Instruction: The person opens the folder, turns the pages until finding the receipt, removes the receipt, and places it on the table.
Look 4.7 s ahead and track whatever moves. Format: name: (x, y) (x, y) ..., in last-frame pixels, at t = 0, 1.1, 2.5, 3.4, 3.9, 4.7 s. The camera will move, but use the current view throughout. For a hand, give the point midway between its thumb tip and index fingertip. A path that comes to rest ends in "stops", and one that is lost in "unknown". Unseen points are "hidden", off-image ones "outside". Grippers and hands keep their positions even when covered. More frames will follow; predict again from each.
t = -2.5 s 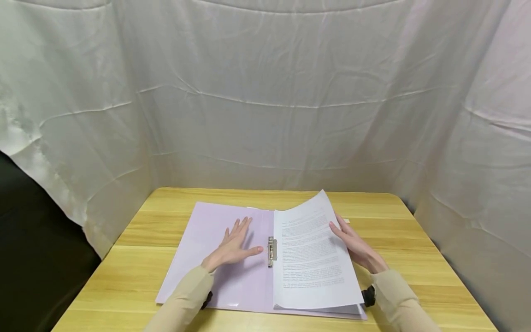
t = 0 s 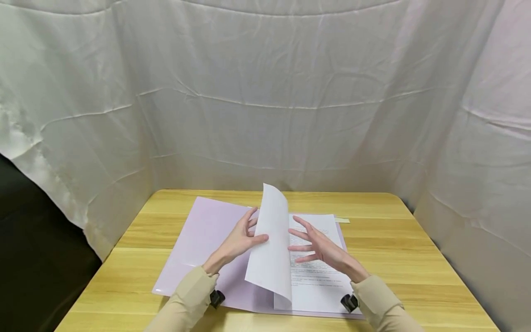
white printed page: (271, 245) (254, 249) (248, 256) stops
left hand: (264, 221) (242, 223) (235, 240) (236, 242) (241, 242) (247, 245)
right hand: (301, 221) (309, 222) (317, 235) (320, 226) (323, 221) (326, 217)

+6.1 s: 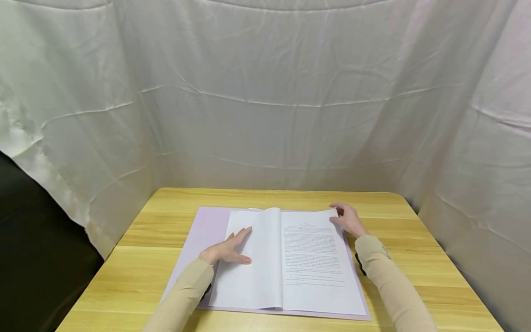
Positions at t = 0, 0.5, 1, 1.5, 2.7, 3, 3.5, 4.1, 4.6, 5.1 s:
white printed page: (315, 258) (316, 258) (316, 258) (316, 258) (316, 256) (316, 255) (316, 253) (314, 250) (307, 248) (293, 246)
right hand: (331, 212) (333, 210) (335, 210) (334, 211) (332, 220) (333, 222) (331, 224) (331, 213) (322, 212) (312, 212)

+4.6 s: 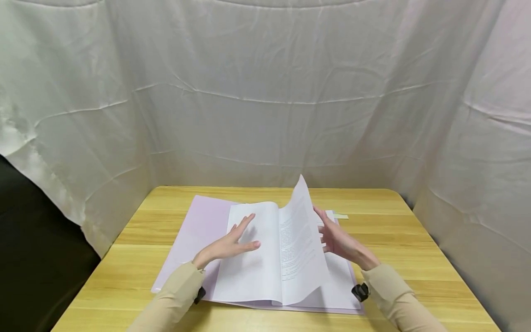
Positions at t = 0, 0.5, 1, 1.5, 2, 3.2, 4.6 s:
white printed page: (302, 244) (288, 243) (275, 243) (271, 243) (265, 243) (252, 248) (248, 253)
left hand: (259, 228) (264, 224) (265, 219) (262, 214) (254, 214) (238, 220) (228, 237)
right hand: (317, 209) (307, 209) (299, 212) (295, 215) (290, 219) (303, 216) (321, 216)

